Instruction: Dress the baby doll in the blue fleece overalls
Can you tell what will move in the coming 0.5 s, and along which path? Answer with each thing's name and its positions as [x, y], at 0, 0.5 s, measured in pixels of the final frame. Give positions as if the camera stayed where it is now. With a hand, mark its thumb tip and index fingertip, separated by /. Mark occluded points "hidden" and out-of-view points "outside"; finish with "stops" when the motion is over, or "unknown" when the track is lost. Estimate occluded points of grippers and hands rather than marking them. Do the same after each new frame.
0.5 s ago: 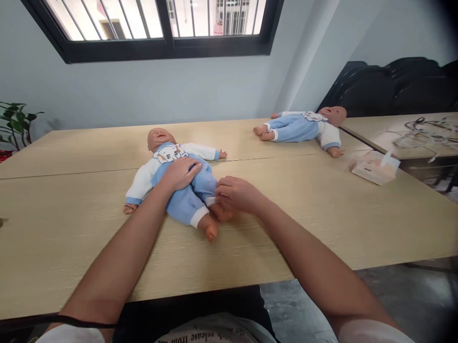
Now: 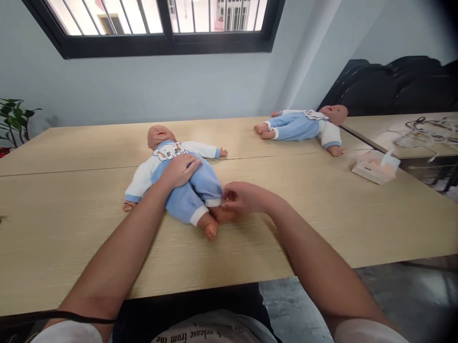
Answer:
left hand: [200, 160]/[203, 166] [197, 196]/[198, 197]

